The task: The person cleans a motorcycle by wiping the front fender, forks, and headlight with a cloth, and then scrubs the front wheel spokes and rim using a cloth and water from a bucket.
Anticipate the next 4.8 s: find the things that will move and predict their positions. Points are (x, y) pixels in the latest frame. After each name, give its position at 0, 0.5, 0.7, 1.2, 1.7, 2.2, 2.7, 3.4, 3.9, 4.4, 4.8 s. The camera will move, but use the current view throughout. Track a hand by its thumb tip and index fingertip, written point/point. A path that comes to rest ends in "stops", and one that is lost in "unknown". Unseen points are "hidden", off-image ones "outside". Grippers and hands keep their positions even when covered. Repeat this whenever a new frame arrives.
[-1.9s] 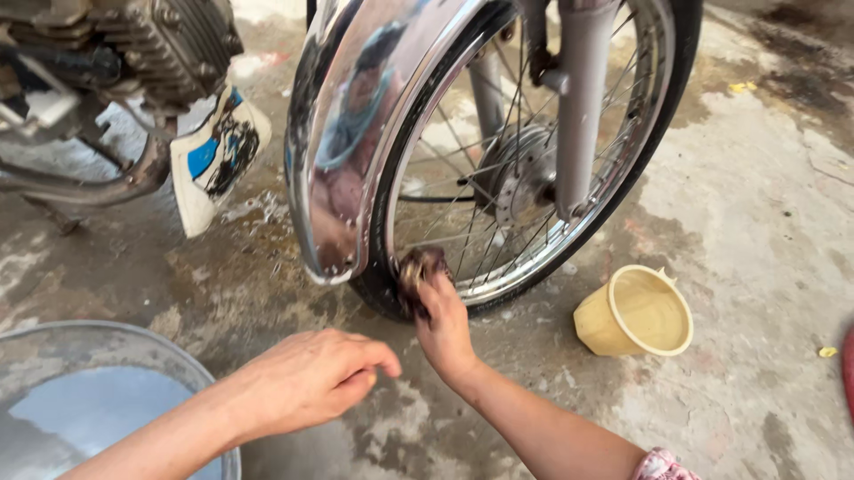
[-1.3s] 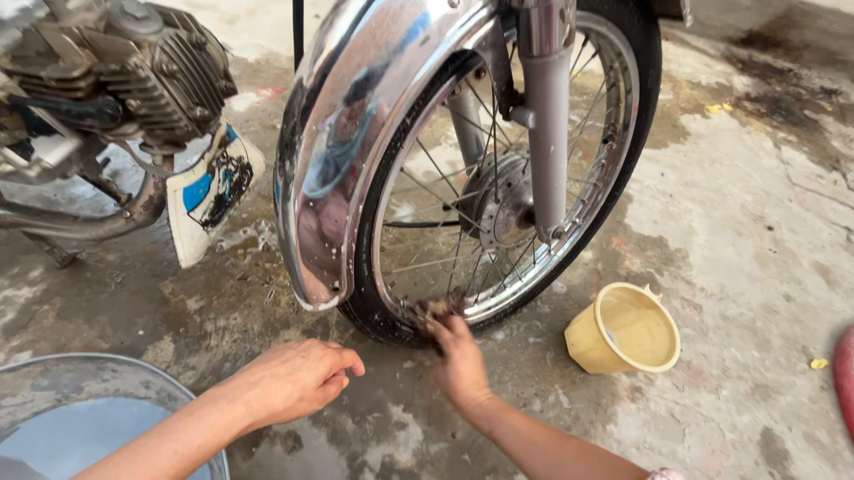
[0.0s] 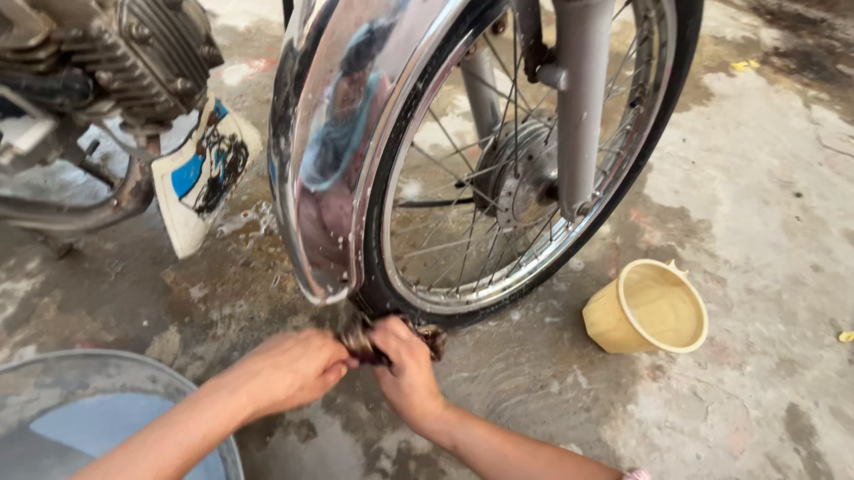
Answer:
dark maroon patterned cloth: (380, 339) (443, 339) (433, 337) (367, 345) (428, 348) (389, 316) (415, 325) (420, 329) (500, 291) (493, 304) (467, 319)
left hand: (339, 375)/(342, 370) (338, 374)/(349, 363) (336, 374)/(348, 365) (338, 379)/(345, 373) (323, 386)/(338, 375) (332, 389)/(348, 376) (326, 392)/(341, 380) (322, 397)/(338, 385) (383, 372)/(400, 358) (398, 337)/(432, 297) (399, 338)/(433, 298)
right hand: (378, 360)/(370, 338) (469, 340)/(484, 314) (439, 348)/(452, 318) (384, 345)/(369, 325) (456, 353)/(442, 341) (390, 317)/(391, 298) (414, 348)/(389, 334) (423, 351)/(397, 336) (488, 299)/(498, 284) (478, 305)/(483, 289) (448, 328)/(445, 303)

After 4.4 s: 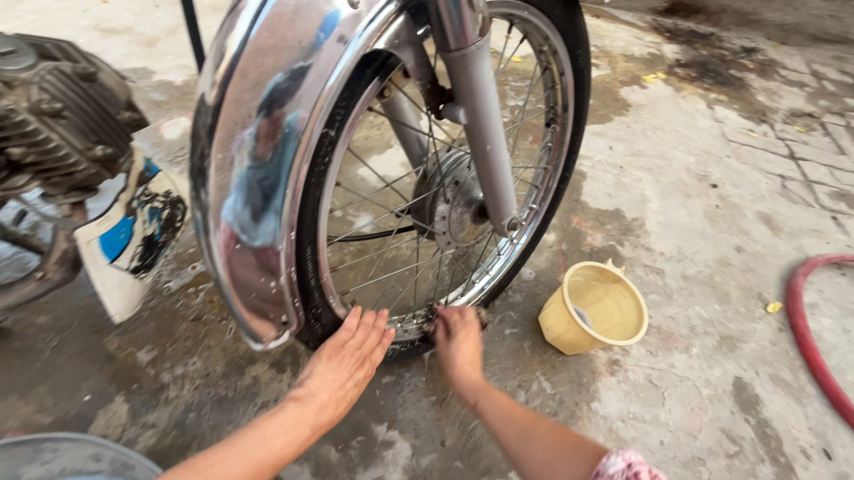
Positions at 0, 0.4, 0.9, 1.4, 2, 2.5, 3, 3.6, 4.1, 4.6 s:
dark maroon patterned cloth: (454, 320) (429, 338) (475, 299) (462, 311) (456, 310) (445, 329) (435, 332) (421, 345) (399, 356) (395, 368)
left hand: (360, 368)/(389, 322) (361, 369)/(390, 324) (362, 366)/(392, 322) (361, 367)/(390, 321) (357, 371)/(386, 331) (358, 371)/(388, 330) (358, 371)/(384, 334) (352, 375)/(380, 337) (350, 377)/(379, 337) (346, 377)/(379, 342)
right hand: (440, 323)/(443, 307) (412, 351)/(406, 326) (468, 314)/(468, 287) (443, 350)/(434, 313) (455, 328)/(430, 306) (446, 357)/(423, 321) (439, 340)/(417, 311) (437, 340)/(415, 311) (428, 353)/(405, 320) (422, 366)/(400, 329)

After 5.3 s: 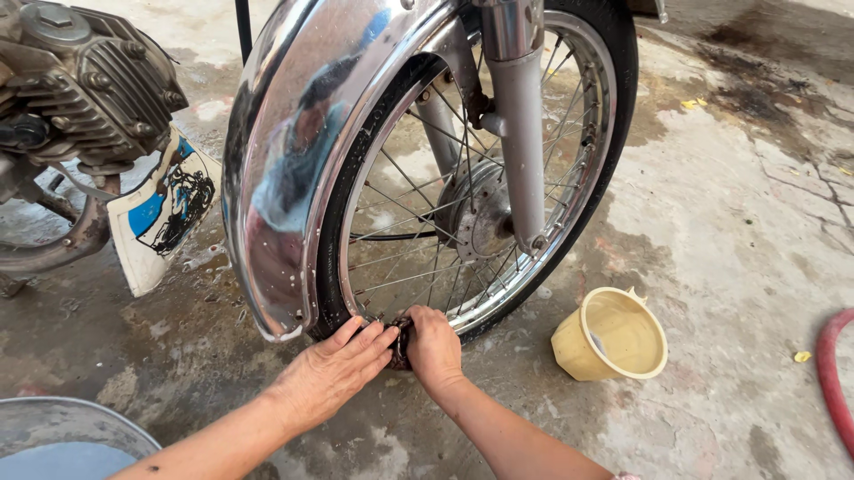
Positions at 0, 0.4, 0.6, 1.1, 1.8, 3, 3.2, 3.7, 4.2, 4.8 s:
dark maroon patterned cloth: (400, 341) (404, 372) (440, 366) (469, 317) (538, 268) (505, 304) (480, 329) stops
left hand: (356, 383)/(389, 349) (354, 386)/(388, 350) (364, 374)/(400, 338) (375, 365)/(412, 329) (377, 363)/(412, 326) (372, 369)/(402, 338) (366, 372)/(401, 340) (370, 371)/(402, 339) (366, 376)/(396, 346) (392, 369)/(419, 340)
right hand: (413, 330)/(408, 320) (423, 356)/(413, 339) (457, 351)/(461, 332) (465, 342)/(459, 322) (532, 292)/(522, 266) (504, 329)/(495, 296) (470, 353)/(458, 320) (495, 354)/(467, 314) (489, 361)/(463, 322) (498, 347)/(472, 309)

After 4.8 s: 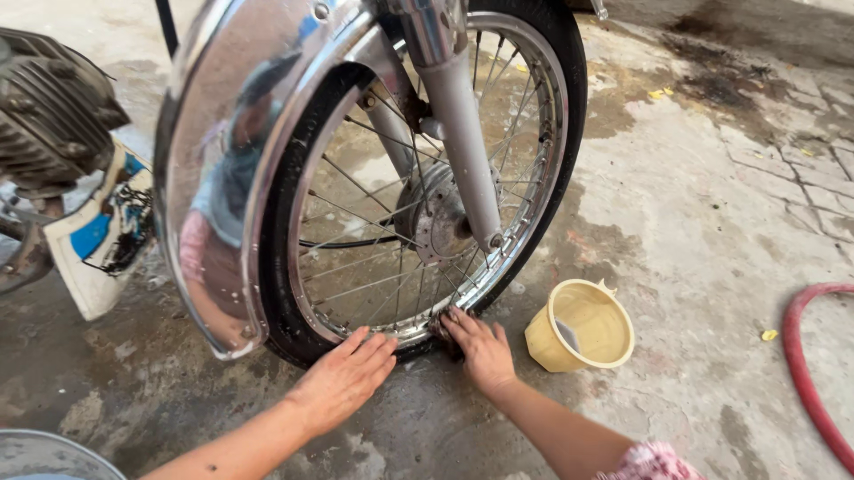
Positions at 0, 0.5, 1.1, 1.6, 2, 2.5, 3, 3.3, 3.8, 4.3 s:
dark maroon patterned cloth: (448, 331) (470, 316) (476, 335) (462, 346) (407, 374) (468, 322) (473, 306) (480, 295) (485, 296) (496, 279)
spoked motorcycle front wheel: (438, 212) (439, 222) (431, 217) (434, 222) (441, 232) (444, 223) stops
left hand: (362, 382)/(388, 350) (411, 359)/(424, 330) (424, 337)/(418, 326) (409, 343)/(396, 339) (379, 349)/(369, 341) (391, 378)/(403, 335) stops
right hand: (471, 351)/(443, 315) (489, 334)/(468, 305) (459, 362)/(439, 321) (439, 364)/(422, 341) (418, 379)/(400, 357) (474, 336)/(459, 320) (472, 325)/(468, 311) (491, 314)/(486, 294) (501, 304)/(490, 287) (496, 299)/(498, 275)

